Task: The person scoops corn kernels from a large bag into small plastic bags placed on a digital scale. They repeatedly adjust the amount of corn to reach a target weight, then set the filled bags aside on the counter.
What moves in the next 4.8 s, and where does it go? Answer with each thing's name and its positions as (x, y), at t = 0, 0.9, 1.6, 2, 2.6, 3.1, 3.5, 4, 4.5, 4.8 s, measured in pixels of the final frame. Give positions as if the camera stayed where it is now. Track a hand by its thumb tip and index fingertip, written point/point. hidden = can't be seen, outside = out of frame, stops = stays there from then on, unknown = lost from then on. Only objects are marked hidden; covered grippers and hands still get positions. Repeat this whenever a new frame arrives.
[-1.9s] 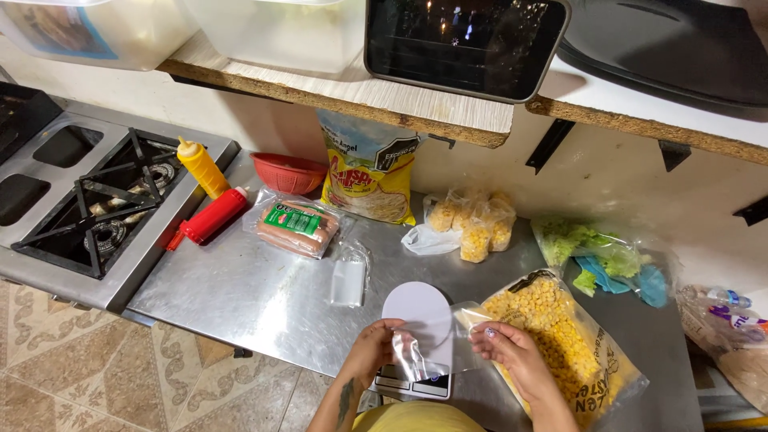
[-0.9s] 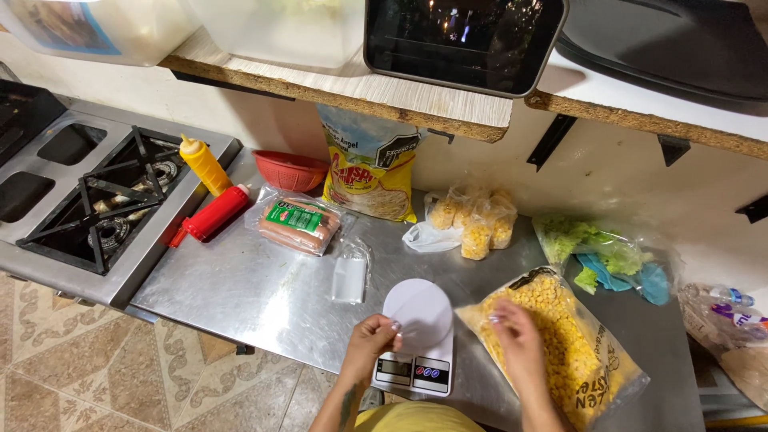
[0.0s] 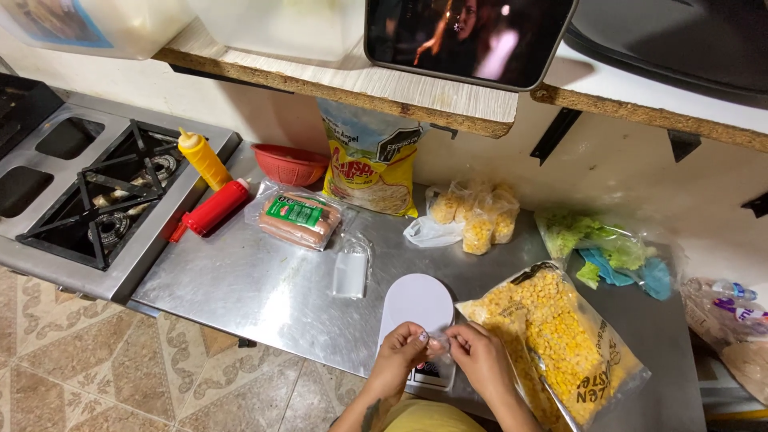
small clear plastic bag: (436, 344) (439, 334) (438, 326) (437, 325) (438, 330) (415, 326) (419, 330) (446, 333) (447, 347) (458, 358)
left hand: (426, 335)/(424, 341) (426, 339)/(423, 337) (435, 336)/(422, 344) (419, 332)/(426, 321) (433, 346)/(433, 323) (401, 314)/(399, 308) (406, 323)/(407, 309) (434, 345)/(441, 317) (444, 347)/(434, 334) (445, 355)/(450, 337)
right hand: (454, 343)/(447, 336) (444, 331)/(453, 328) (452, 330)/(451, 316) (446, 330)/(444, 308) (452, 327)/(450, 313) (433, 327)/(432, 324) (433, 334)/(431, 317) (451, 332)/(444, 316) (458, 343)/(450, 321) (460, 352)/(458, 325)

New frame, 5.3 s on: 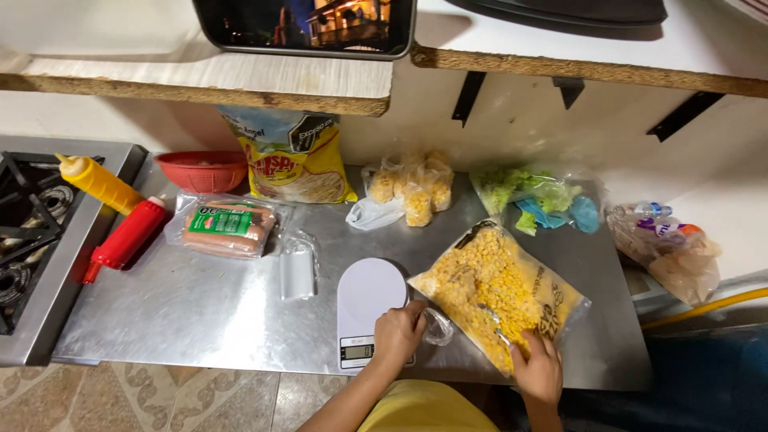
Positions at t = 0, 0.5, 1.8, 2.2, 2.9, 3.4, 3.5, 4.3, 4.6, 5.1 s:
small clear plastic bag: (437, 326) (439, 324) (440, 322) (493, 297) (460, 288) (373, 276) stops
metal spoon: (504, 337) (509, 341) (530, 320) (560, 310) (500, 278) (490, 278) (487, 278) (469, 278) (517, 300) (546, 322)
left hand: (421, 317)/(424, 305) (425, 315)/(428, 304) (430, 308)/(430, 302) (487, 283)/(485, 280) (450, 271)/(449, 269) (358, 273)/(362, 268) (358, 275)/(361, 269) (360, 277)/(352, 264) (360, 289)/(364, 278) (500, 358)/(510, 328)
right hand: (513, 347)/(522, 331) (521, 365)/(529, 350) (561, 323)/(551, 324) (608, 319)/(594, 318) (530, 271)/(517, 273) (386, 276)/(381, 274) (397, 277)/(387, 275) (505, 283)/(505, 280) (549, 307)/(548, 309) (563, 314)/(560, 310)

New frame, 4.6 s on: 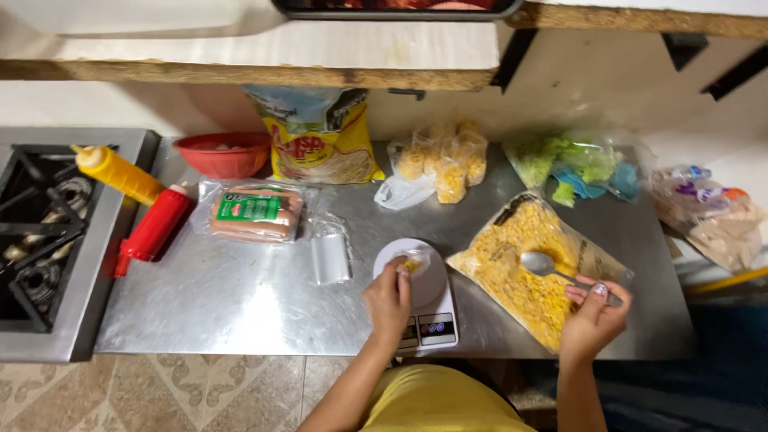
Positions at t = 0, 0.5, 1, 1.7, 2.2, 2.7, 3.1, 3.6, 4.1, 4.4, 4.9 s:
metal spoon: (566, 277) (589, 296) (595, 295) (572, 300) (575, 299) (593, 301) stops
left hand: (401, 272)/(404, 260) (539, 333)/(548, 302) (517, 323)/(516, 320) (531, 316)/(535, 313) (536, 321)/(540, 316) (454, 282)/(452, 273) (401, 263)/(401, 258) (400, 266)/(400, 255) (402, 265)/(406, 253) (412, 268)/(411, 260) (522, 306)/(523, 298)
right hand: (603, 284)/(600, 285) (609, 288)/(604, 284) (608, 287)/(602, 286) (595, 291)/(588, 290) (591, 289)/(631, 280) (536, 310)/(536, 296) (505, 262)/(507, 242) (406, 266)/(402, 256) (422, 258)/(410, 254) (506, 250)/(502, 236) (545, 268)/(568, 248)

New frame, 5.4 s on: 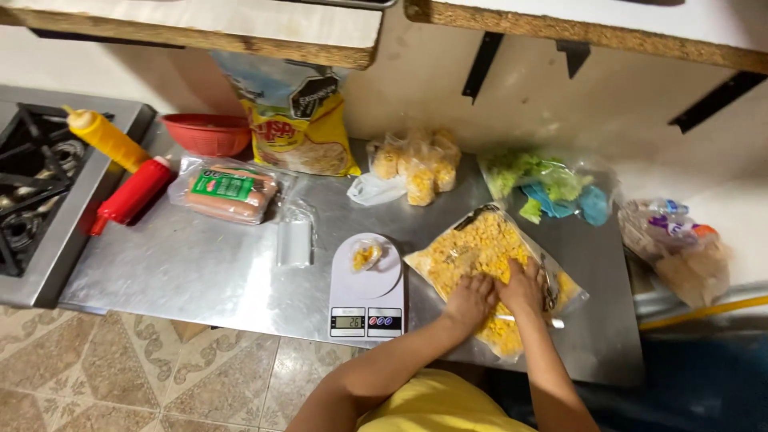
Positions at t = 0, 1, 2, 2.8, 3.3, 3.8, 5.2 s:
large bag of corn kernels: (494, 274) (496, 273) (491, 264) (493, 268) (493, 269) (494, 269) (478, 263)
handful of corn kernels: hidden hidden (503, 277) (503, 262) (503, 252) (508, 260) (380, 275)
left hand: (488, 305)/(496, 292) (510, 284)/(502, 278) (494, 261)/(497, 246) (498, 252)/(480, 231) (511, 268)/(485, 247) (497, 265)/(497, 238) (355, 248)/(358, 245)
right hand: (494, 278)/(513, 260) (518, 272)/(512, 269) (520, 262)/(501, 260) (506, 249)/(488, 243) (520, 247)/(501, 243) (521, 247)/(503, 243) (388, 251)/(377, 249)

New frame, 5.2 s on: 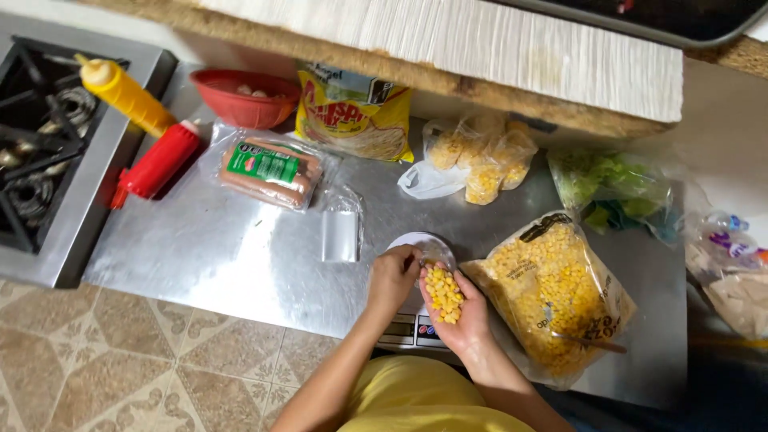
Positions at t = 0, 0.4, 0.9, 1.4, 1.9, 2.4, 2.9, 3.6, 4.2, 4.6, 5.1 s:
left hand: (418, 262)/(421, 258) (424, 260)/(426, 258) (423, 260)/(425, 259) (423, 259)/(428, 257) (416, 256)/(422, 258) (415, 256)/(424, 256) (418, 254)/(426, 252) (413, 243)/(418, 243) (390, 248)/(395, 244) (396, 283)/(398, 284) (407, 263)/(403, 261)
right hand: (456, 270)/(439, 262) (452, 262)/(440, 263) (448, 262)/(437, 261) (448, 265)/(437, 264) (447, 261)/(436, 258) (446, 264)/(437, 258) (453, 256)/(441, 250) (448, 267)/(470, 241) (446, 261)/(446, 244) (419, 327)/(415, 319) (408, 339)/(410, 337)

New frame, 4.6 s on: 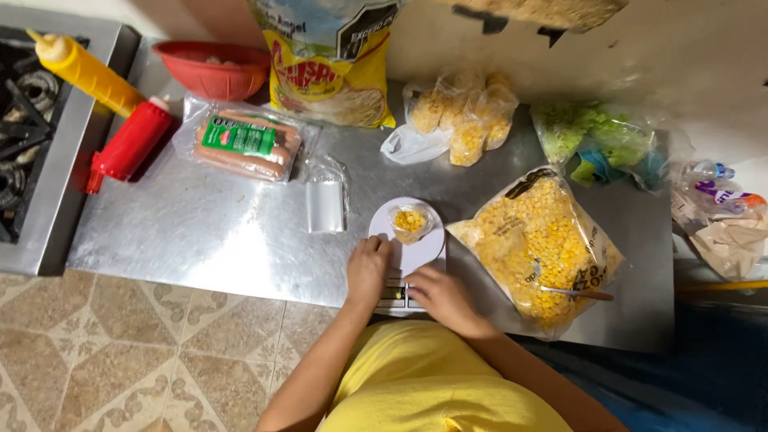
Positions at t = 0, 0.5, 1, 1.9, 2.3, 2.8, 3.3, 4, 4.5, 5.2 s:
metal spoon: (572, 292) (572, 292) (572, 292) (571, 293) (566, 293) (568, 293) (598, 235) (578, 268) (604, 241) hidden
left hand: (384, 251)/(387, 252) (392, 227)/(387, 225) (362, 216)/(364, 217) (411, 259)/(380, 219) (412, 249)/(400, 208) (424, 256)/(384, 210) (460, 296)/(449, 276) (529, 235)/(517, 201) (535, 227)/(506, 185) (536, 217)/(511, 188)
right hand: (409, 291)/(404, 284) (399, 305)/(402, 303) (413, 263)/(409, 261) (615, 300)/(623, 292) (587, 298)/(615, 294) (591, 285)/(588, 285) (607, 229)/(595, 225) (601, 285)/(590, 280) (632, 244)/(616, 239) (545, 291)/(548, 265)

